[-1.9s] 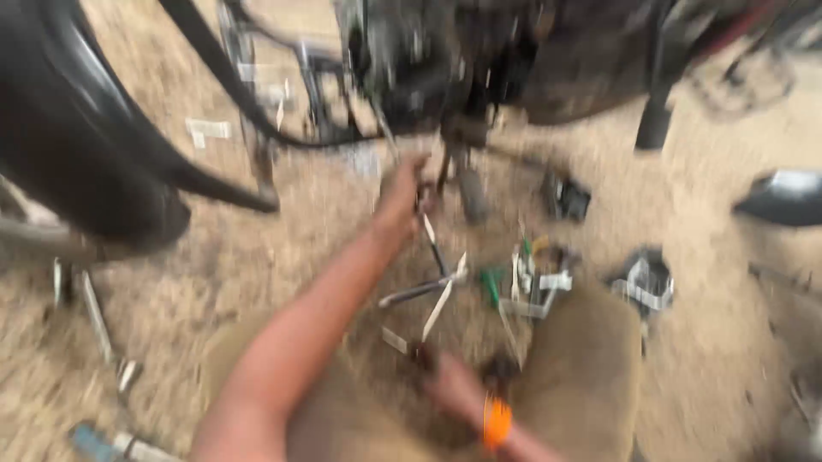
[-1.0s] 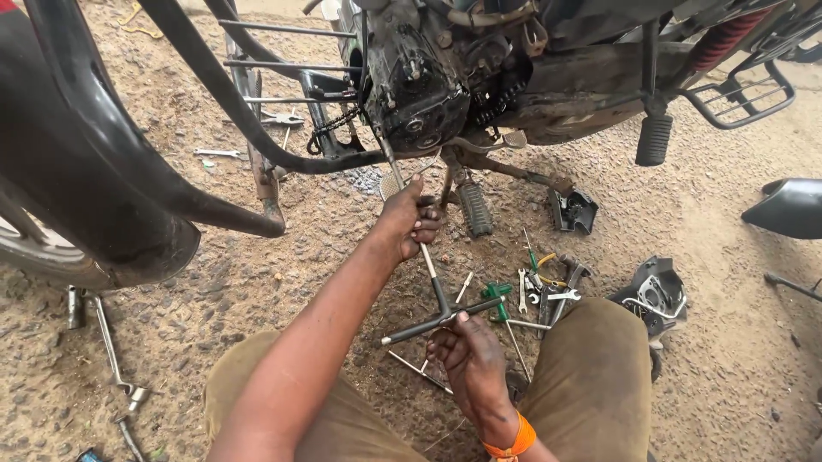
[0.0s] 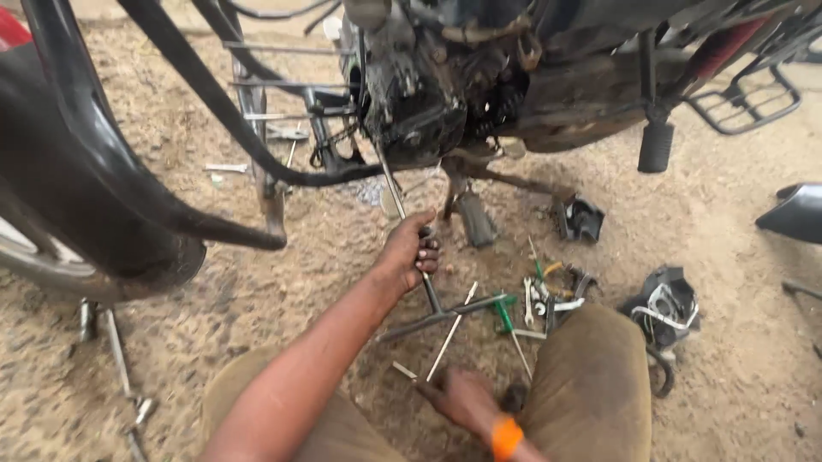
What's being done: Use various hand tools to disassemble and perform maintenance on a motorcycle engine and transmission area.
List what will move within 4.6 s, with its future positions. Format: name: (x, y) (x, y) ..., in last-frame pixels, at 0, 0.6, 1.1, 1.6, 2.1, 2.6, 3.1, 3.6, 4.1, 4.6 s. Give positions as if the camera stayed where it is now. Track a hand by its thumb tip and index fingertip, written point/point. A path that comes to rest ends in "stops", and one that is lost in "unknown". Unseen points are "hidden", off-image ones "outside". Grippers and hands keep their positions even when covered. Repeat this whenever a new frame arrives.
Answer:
long T-handle socket wrench with black crossbar: (412, 246) (418, 242) (408, 246) (423, 259) (426, 239) (427, 223) (419, 212) (420, 222) (419, 234) (426, 236)
left hand: (432, 215)/(423, 231) (429, 200)/(424, 219) (407, 186)/(410, 201) (395, 211)/(409, 222) (411, 209)/(425, 214) (427, 199)/(433, 209) (437, 192)/(438, 203) (452, 244)/(445, 244) (441, 294)/(442, 283) (435, 302)/(437, 286)
right hand: (413, 389)/(438, 398) (418, 373)/(408, 335) (406, 407)/(414, 403) (443, 345)/(440, 334) (459, 299)/(454, 302) (466, 292)/(460, 292) (452, 281)/(444, 285) (450, 269)/(441, 272) (471, 253)/(462, 254) (490, 270)/(484, 281)

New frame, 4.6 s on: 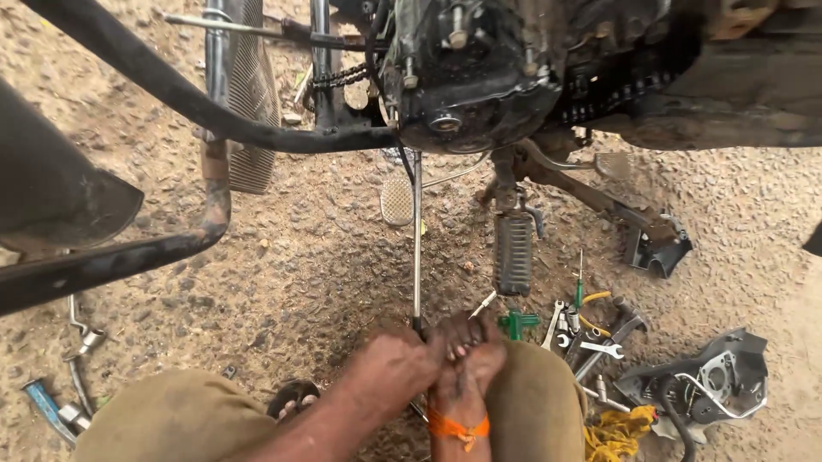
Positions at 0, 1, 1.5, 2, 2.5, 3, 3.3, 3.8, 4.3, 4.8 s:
long T-handle socket wrench with black crossbar: (417, 263) (422, 280) (425, 280) (424, 283) (424, 280) (426, 279) (425, 279) (425, 285) (411, 290) (414, 292)
left hand: (401, 355)/(410, 335) (445, 364)/(458, 368) (457, 339)/(468, 327) (453, 339)/(464, 329) (447, 341)/(461, 329) (447, 342)/(464, 326) (442, 348)/(463, 333) (446, 347)/(464, 325) (422, 330)/(415, 310) (430, 319)/(427, 301)
right hand: (484, 336)/(473, 346) (512, 193)/(497, 164) (510, 184)/(497, 166) (511, 192)/(504, 176) (512, 188)/(500, 166) (500, 168)/(522, 148) (499, 171)/(528, 154) (558, 207)/(575, 180) (660, 312)/(660, 314) (697, 414)/(708, 400)

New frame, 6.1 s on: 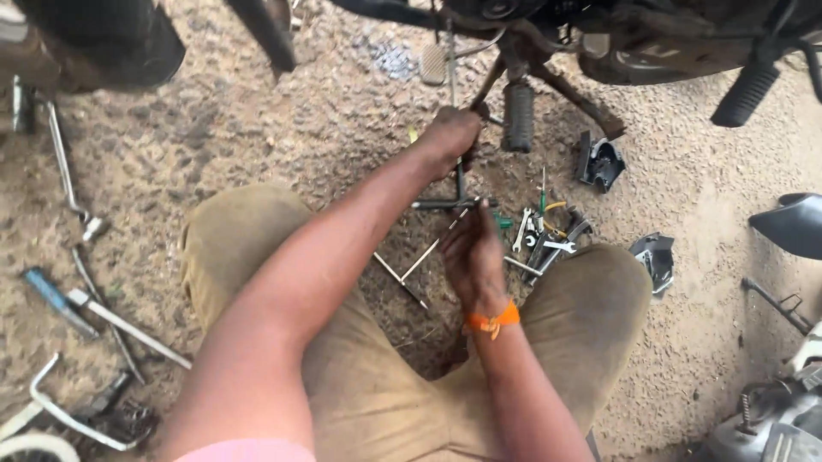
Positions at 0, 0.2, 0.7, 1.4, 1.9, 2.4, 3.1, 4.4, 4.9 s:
long T-handle socket wrench with black crossbar: (456, 128) (459, 118) (463, 119) (454, 102) (465, 107) (461, 114) (463, 124) (462, 134) (471, 123)
left hand: (478, 122)/(480, 133) (489, 133)/(488, 141) (498, 107)/(497, 115) (481, 110)/(477, 108) (503, 96)/(495, 107) (490, 87)/(487, 103) (490, 88)/(488, 103) (492, 110)/(490, 116) (494, 90)/(492, 102)
right hand: (485, 206)/(459, 209) (477, 194)/(469, 188) (430, 223)/(401, 255) (473, 205)/(459, 197) (405, 252)/(423, 268) (460, 211)/(423, 217) (438, 237)/(446, 241) (395, 282)/(420, 288) (396, 277)/(406, 291)

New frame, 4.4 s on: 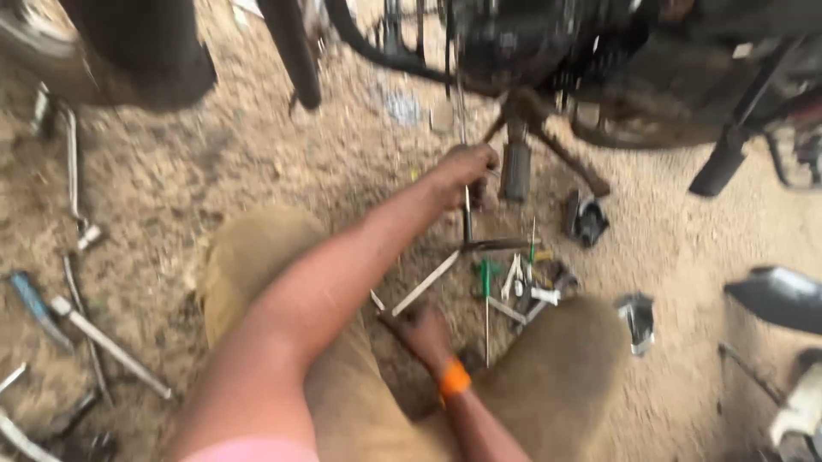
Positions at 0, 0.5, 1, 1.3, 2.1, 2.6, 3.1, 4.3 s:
long T-handle socket wrench with black crossbar: (465, 173) (475, 164) (472, 160) (470, 199) (521, 222) (522, 204) (523, 176) (517, 190)
left hand: (495, 156)/(493, 161) (500, 138)/(497, 148) (495, 143)/(490, 151) (480, 172)/(476, 183) (528, 183)/(521, 199) (537, 175)/(528, 148) (546, 227)/(545, 205) (528, 189)/(505, 197)
right hand: (382, 308)/(406, 318) (384, 303)/(393, 319) (392, 302)/(392, 308) (409, 276)/(428, 247) (527, 257)/(510, 240) (518, 238)/(509, 227) (490, 228)/(482, 228) (504, 244)/(516, 219)

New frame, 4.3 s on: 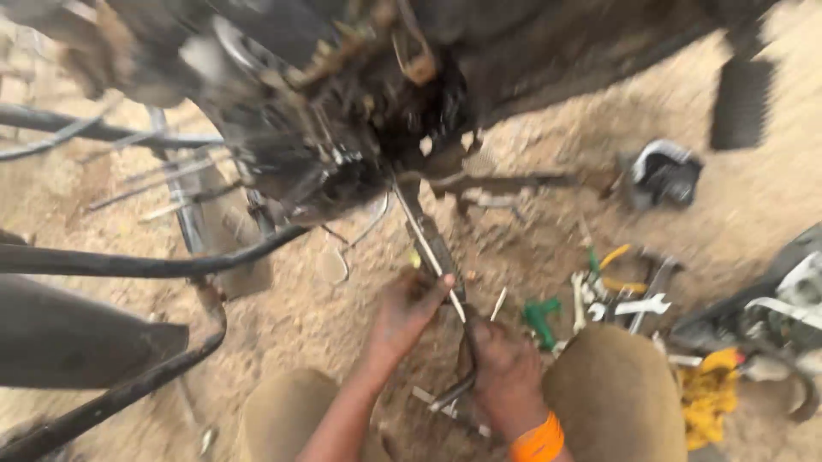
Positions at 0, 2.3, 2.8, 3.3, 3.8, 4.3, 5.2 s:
long T-handle socket wrench with black crossbar: (446, 280) hidden hidden (414, 292) (444, 295) (446, 290) (431, 283)

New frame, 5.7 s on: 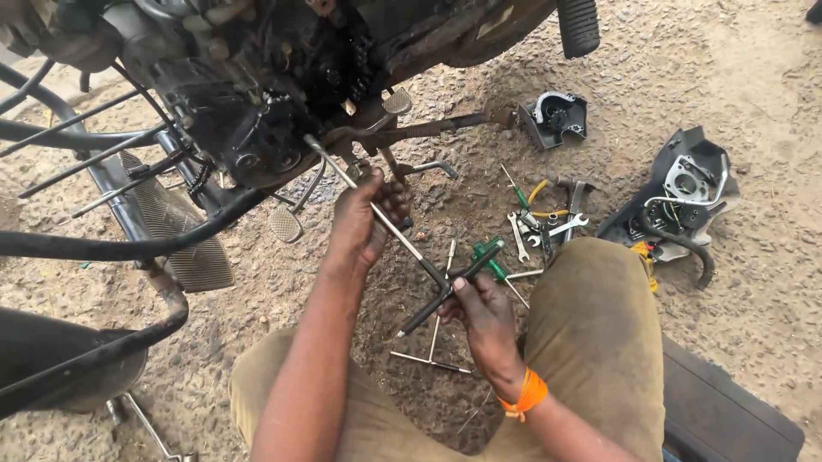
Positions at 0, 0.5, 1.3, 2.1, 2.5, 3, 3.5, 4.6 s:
long T-handle socket wrench with black crossbar: (392, 228) (397, 219) (391, 209) (392, 225) (389, 227) (406, 325) (356, 392) hidden
long steel engine bolt: hidden hidden hidden hidden hidden hidden (373, 194) (315, 264)
left hand: (377, 167)/(387, 176) (384, 175)/(386, 170) (408, 199)/(408, 210) (391, 182)/(398, 184) (389, 185)/(395, 191) (414, 303)/(415, 304) (281, 212)/(276, 209) (254, 195)/(272, 203)
right hand: (459, 283)/(447, 277) (454, 276)/(447, 270) (430, 299)/(425, 296) (430, 385)/(435, 376) (412, 353)/(411, 352) (339, 122)/(330, 117) (371, 179)/(355, 180) (306, 260)/(306, 262)

